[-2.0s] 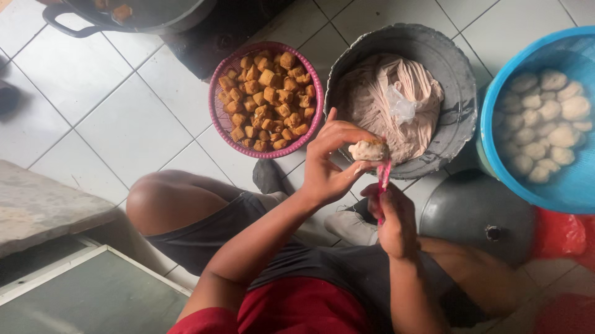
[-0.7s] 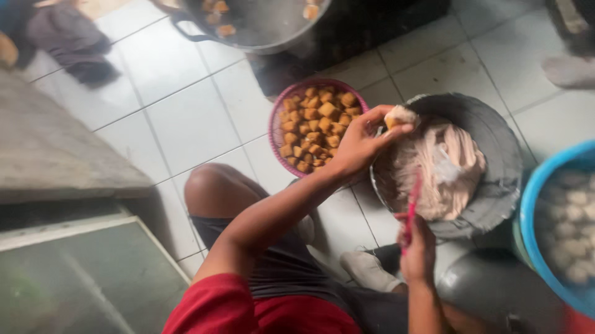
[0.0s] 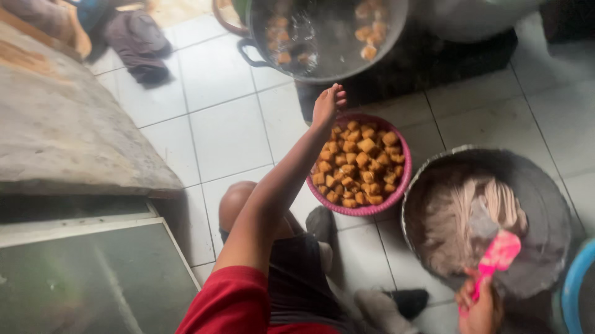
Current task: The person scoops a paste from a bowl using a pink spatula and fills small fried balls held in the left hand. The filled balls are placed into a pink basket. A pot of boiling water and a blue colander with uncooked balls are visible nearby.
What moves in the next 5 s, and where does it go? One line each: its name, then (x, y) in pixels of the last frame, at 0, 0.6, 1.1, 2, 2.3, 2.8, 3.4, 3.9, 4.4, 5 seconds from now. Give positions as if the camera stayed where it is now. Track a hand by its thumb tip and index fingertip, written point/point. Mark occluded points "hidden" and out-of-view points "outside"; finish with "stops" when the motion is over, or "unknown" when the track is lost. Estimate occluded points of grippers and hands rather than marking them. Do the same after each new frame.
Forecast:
pink spatula: (488, 270) (437, 261) (444, 244) (518, 276) (499, 280) (511, 285) (536, 295) (549, 275) (514, 285) (488, 262)
fried tofu ball: hidden hidden hidden (476, 268) (470, 236) (502, 259) (516, 263) (532, 257) (552, 251) (383, 115)
left hand: (332, 82)/(339, 84) (373, 193)/(378, 180) (371, 191)/(371, 188) (471, 267)/(477, 261) (469, 232)/(467, 233) (487, 269)/(506, 244) (518, 277)/(519, 251) (513, 227)/(550, 214) (549, 267)/(559, 238) (388, 120)/(381, 110)
right hand: (492, 267)/(468, 261) (444, 270)/(442, 268) (443, 257)/(439, 252) (495, 271)/(496, 268) (510, 287)/(476, 279) (512, 297)/(505, 292) (530, 303)/(539, 307) (551, 297)/(563, 303) (521, 292)/(496, 286) (498, 269)/(476, 266)

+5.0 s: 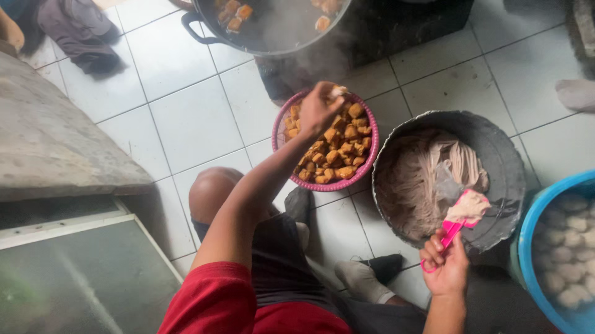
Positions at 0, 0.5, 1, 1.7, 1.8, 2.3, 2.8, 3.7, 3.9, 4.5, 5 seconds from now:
pink spatula: (452, 230) (440, 241) (429, 242) (416, 229) (415, 226) (428, 226) (467, 234) (486, 241) (488, 242) (479, 241) (457, 248)
fried tofu ball: (337, 94) (324, 19) hidden hidden hidden hidden hidden hidden hidden hidden hidden
fried tofu ball: hidden hidden hidden hidden hidden hidden (434, 228) (474, 223) (466, 215) (471, 186) (485, 214)
left hand: (343, 99)/(335, 88) (330, 22)/(316, 5) (322, 156)/(326, 144) (328, 154)/(325, 150) (329, 156)/(325, 152) (396, 201)/(396, 190) (428, 228)/(435, 224) (454, 241)/(479, 200) (461, 233)/(470, 204) (454, 194)/(471, 180) (474, 225)/(483, 201)
right hand: (461, 235)/(441, 235) (446, 245)/(428, 243) (434, 249)/(432, 243) (419, 236)/(413, 235) (417, 235)/(411, 234) (406, 229)/(411, 232) (443, 236)/(445, 236) (479, 252)/(480, 249) (481, 254)/(490, 255) (476, 258)/(486, 256) (456, 251)/(438, 247)

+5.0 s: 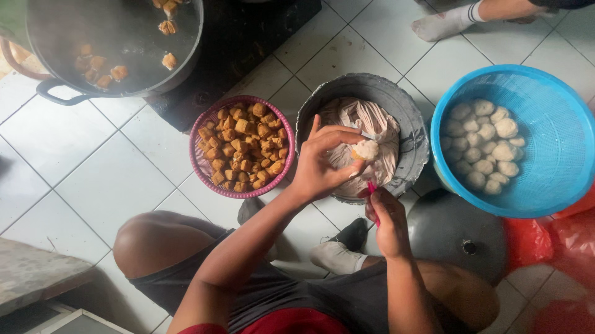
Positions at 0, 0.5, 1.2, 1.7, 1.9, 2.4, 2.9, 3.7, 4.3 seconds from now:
pink spatula: (372, 190) (380, 194) (381, 193) (362, 192) (346, 190) (339, 180) (364, 161) (374, 168) (387, 161)
fried tofu ball: (364, 151) (231, 106) hidden hidden hidden hidden hidden hidden hidden
fried tofu ball: hidden hidden hidden hidden hidden (295, 156) (334, 178) (357, 149) (340, 133)
left hand: (362, 164)/(359, 142) (236, 110)/(225, 102) (229, 123)/(227, 121) (240, 152)/(240, 147) (242, 149)/(240, 147) (294, 152)/(289, 151) (340, 175)/(343, 175) (349, 173)/(353, 133) (344, 143)/(343, 121)
right hand: (372, 193)/(359, 197) (386, 202)/(374, 206) (388, 197)/(373, 201) (366, 202)/(364, 191) (353, 198)/(349, 195) (344, 190)/(341, 190) (351, 173)/(350, 173) (378, 179)/(377, 177) (390, 175)/(396, 172)

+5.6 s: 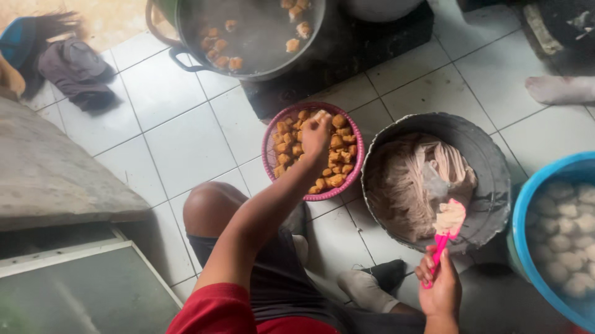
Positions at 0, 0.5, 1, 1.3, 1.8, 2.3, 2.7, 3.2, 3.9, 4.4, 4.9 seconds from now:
pink spatula: (442, 240) (459, 251) (449, 235) (461, 254) (442, 248) (438, 232) (439, 233) (427, 234) (458, 227) (464, 231) (474, 228)
fried tofu ball: hidden hidden hidden hidden hidden (410, 234) (414, 235) (413, 206) (439, 216) (446, 201) (458, 180)
left hand: (330, 115)/(326, 115) (315, 40)/(304, 9) (397, 102)/(393, 98) (297, 139)/(298, 135) (317, 138)/(321, 122) (408, 218)/(405, 227) (416, 233)/(413, 235) (422, 200)/(422, 198) (429, 227)/(447, 194) (451, 214)/(454, 197) (444, 177)/(456, 166)
right hand: (448, 253)/(431, 251) (451, 238)/(434, 236) (460, 249)/(446, 245) (461, 263)/(448, 258) (443, 255)/(431, 251) (410, 241)/(419, 236) (424, 236)/(423, 237) (436, 245)/(415, 242) (458, 244)/(457, 238) (459, 245)/(467, 244) (474, 248)/(479, 246)

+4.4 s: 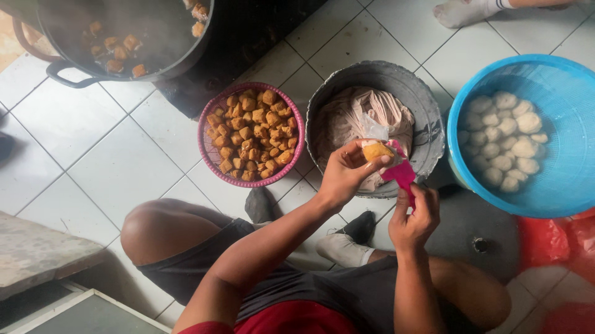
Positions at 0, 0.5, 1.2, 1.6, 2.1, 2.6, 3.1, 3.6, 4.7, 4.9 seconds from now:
pink spatula: (402, 174) (409, 169) (381, 190) (384, 192) (395, 188) (393, 182) (375, 188) (359, 196) (378, 168) (385, 165)
fried tofu ball: (377, 153) (381, 130) (399, 139) (385, 135) (191, 96) (152, 79) hidden hidden hidden hidden
left hand: (385, 164)/(384, 146) (369, 131)/(377, 117) (398, 152)/(395, 135) (389, 147)/(385, 135) (197, 95)/(194, 101) (198, 109)/(199, 113) (259, 161)/(255, 144) (255, 156)/(250, 147) (355, 176)/(352, 177) (357, 164)/(361, 165)
right hand: (401, 189)/(407, 185) (413, 187)/(417, 184) (392, 193)/(377, 197) (394, 195)/(380, 198) (403, 198)/(389, 202) (403, 188)/(386, 193) (379, 193)/(380, 191) (366, 199)/(363, 198) (365, 177)/(364, 175) (373, 173)/(371, 175)

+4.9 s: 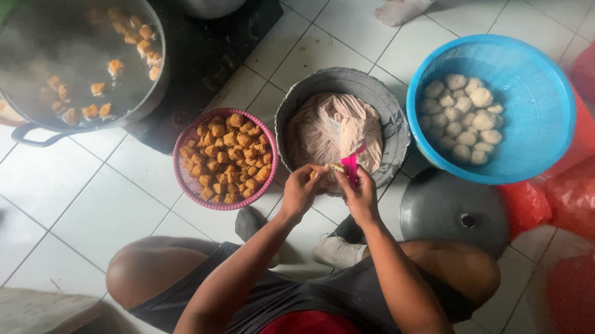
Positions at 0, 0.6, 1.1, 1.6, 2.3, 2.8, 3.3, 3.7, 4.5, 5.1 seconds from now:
pink spatula: (350, 163) (347, 168) (356, 160) (357, 160) (332, 188) (335, 190) (310, 176) (321, 174) (352, 187) (349, 181)
fried tofu ball: (331, 171) (324, 148) (330, 155) (308, 148) (306, 161) (261, 142) (269, 155) (288, 163) (106, 124) hidden
left hand: (323, 168)/(327, 168) (323, 159)/(321, 147) (326, 168)/(322, 139) (317, 160)/(311, 143) (308, 169)/(300, 151) (265, 153)/(255, 130) (269, 161)/(267, 146) (286, 174)/(281, 152) (116, 130)/(120, 132) (232, 179)/(218, 163)
right hand: (340, 173)/(339, 175) (353, 173)/(343, 174) (358, 172)/(363, 168) (363, 173)/(371, 168) (343, 189)/(333, 197) (339, 193)/(330, 199) (321, 187)/(329, 179) (334, 185)/(329, 191) (358, 184)/(346, 193) (354, 188)/(352, 183)

